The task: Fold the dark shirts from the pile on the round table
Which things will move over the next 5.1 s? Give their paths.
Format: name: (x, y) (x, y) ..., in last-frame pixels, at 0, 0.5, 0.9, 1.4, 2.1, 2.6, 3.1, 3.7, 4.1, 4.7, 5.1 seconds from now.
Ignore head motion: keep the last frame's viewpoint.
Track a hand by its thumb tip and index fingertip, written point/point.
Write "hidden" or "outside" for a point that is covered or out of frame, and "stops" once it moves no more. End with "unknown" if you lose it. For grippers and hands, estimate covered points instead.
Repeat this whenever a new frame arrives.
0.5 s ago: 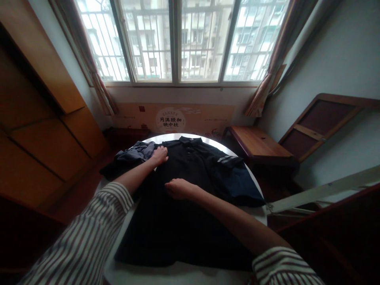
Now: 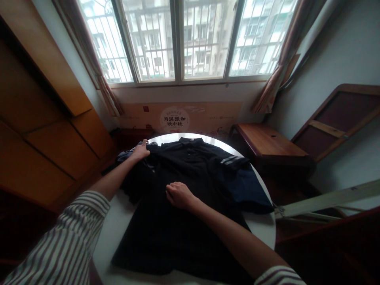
left hand: (146, 153)/(147, 144) (176, 155)/(175, 149) stops
right hand: (167, 193)/(168, 193) (153, 228)/(152, 202) (182, 168)/(182, 171) (195, 148)/(197, 146) (232, 150)/(239, 144) (244, 154)/(244, 146) (203, 150)/(206, 148) (227, 148)/(232, 147) (235, 152)/(243, 151) (230, 139)/(231, 137) (210, 155)/(213, 151)

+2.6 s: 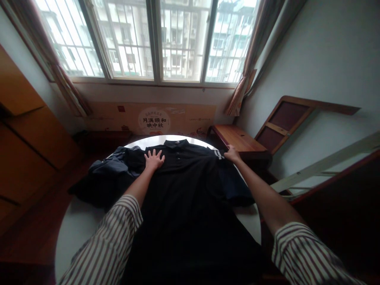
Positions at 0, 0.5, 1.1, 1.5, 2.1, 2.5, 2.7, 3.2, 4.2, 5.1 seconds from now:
black polo shirt with striped sleeves: (180, 200) (180, 198) (180, 200) (180, 201) (181, 201) (180, 193) (179, 198) (180, 198) (180, 194) (184, 208)
left hand: (164, 156)/(160, 151) (164, 156)/(161, 151) (166, 155)/(162, 150) (225, 244)/(227, 217) outside/(250, 281) (207, 212)/(213, 210) (151, 159)/(149, 157) (141, 154)/(140, 145) (155, 151)/(153, 148) outside/(126, 284)
right hand: (226, 153)/(225, 146) (189, 152)/(191, 150) (211, 148)/(215, 148) (218, 152)/(224, 151) (214, 141)/(214, 139) (196, 156)/(198, 153) (195, 158)/(198, 152) (204, 154)/(202, 149) (176, 250)/(166, 224) (266, 271)/(249, 264)

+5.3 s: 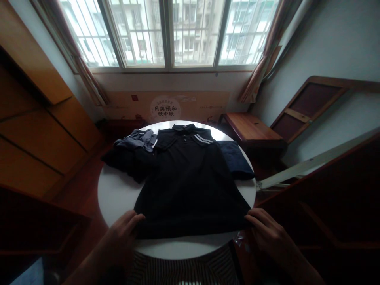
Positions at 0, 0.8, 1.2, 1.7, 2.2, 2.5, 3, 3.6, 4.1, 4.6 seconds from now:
black polo shirt with striped sleeves: (188, 176) (187, 175) (187, 174) (188, 174) (191, 173) (202, 179) (215, 186) (213, 185) (212, 184) (212, 180)
left hand: (130, 227)/(144, 221) (123, 226)/(120, 226) (162, 134)/(161, 134) (162, 138)/(161, 132) (164, 137)/(165, 135) (176, 121)/(177, 119) (214, 133)/(217, 131) (195, 145)/(198, 143) (186, 138)/(186, 137) (194, 131)/(192, 129)
right hand: (258, 223)/(244, 219) (252, 224)/(238, 221) (125, 239)/(128, 222) (130, 236)/(136, 218) (161, 211)/(159, 207) (212, 202)/(206, 198) (256, 221)/(251, 228) (249, 218)/(243, 216) (249, 213)/(253, 201) (246, 208)/(245, 206)

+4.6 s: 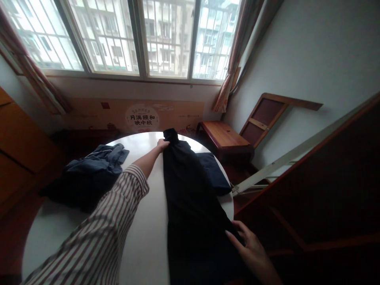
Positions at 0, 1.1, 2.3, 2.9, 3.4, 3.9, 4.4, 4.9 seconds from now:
black polo shirt with striped sleeves: (191, 198) (169, 205) (166, 211) (151, 216) (154, 199) (158, 196) (158, 197) (153, 200)
left hand: (170, 144)/(168, 142) (145, 146)/(141, 141) (149, 284)/(149, 277) (137, 170)/(132, 176) (146, 145)/(141, 139) (142, 141)/(137, 139) (153, 143)/(154, 142) (152, 202)/(153, 202)
right hand: (225, 230)/(225, 225) (202, 236)/(198, 232) (194, 232)/(196, 223) (161, 168)/(164, 169) (150, 152)/(152, 151) (163, 143)/(163, 139) (149, 167)/(152, 157) outside/(159, 236)

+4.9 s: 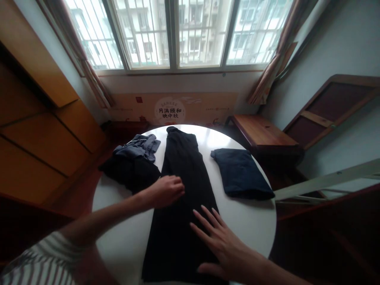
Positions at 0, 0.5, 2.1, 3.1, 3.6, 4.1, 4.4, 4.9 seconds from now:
black polo shirt with striped sleeves: (184, 190) (185, 199) (186, 206) (185, 165) (184, 166) (184, 166) (183, 173) (188, 168)
left hand: (183, 192)/(184, 192) (148, 273)/(163, 262) (144, 282)/(154, 270) (167, 137)/(165, 139) (169, 155)/(164, 153) (174, 156)/(167, 145) (165, 156)/(163, 148) unknown
right hand: (201, 275)/(189, 224) (234, 281)/(211, 274) (247, 280)/(229, 267) (196, 141)/(196, 135) (198, 157)/(203, 157) (192, 159)/(194, 157) (209, 162)/(206, 156) (195, 160)/(198, 154)

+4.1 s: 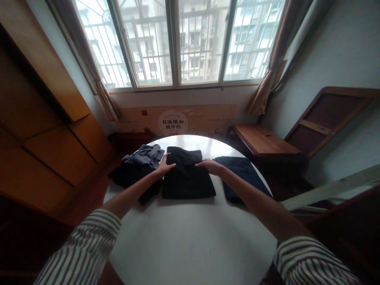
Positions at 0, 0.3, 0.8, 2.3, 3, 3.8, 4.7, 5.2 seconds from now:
black polo shirt with striped sleeves: (186, 174) (186, 178) (191, 176) (204, 178) (241, 179) (243, 176) stops
grey-blue shirt: (144, 156) (144, 156) (144, 156) (144, 156) (144, 156) (144, 156) (156, 156) (192, 191)
left hand: (177, 164)/(170, 154) (169, 163)/(168, 156) unknown
right hand: (194, 167)/(196, 165) (209, 168)/(206, 163) (197, 168)/(200, 163) (226, 176)/(222, 167) (264, 180)/(264, 182) (207, 157)/(207, 154) (189, 180)/(190, 170) (198, 171)/(196, 172)

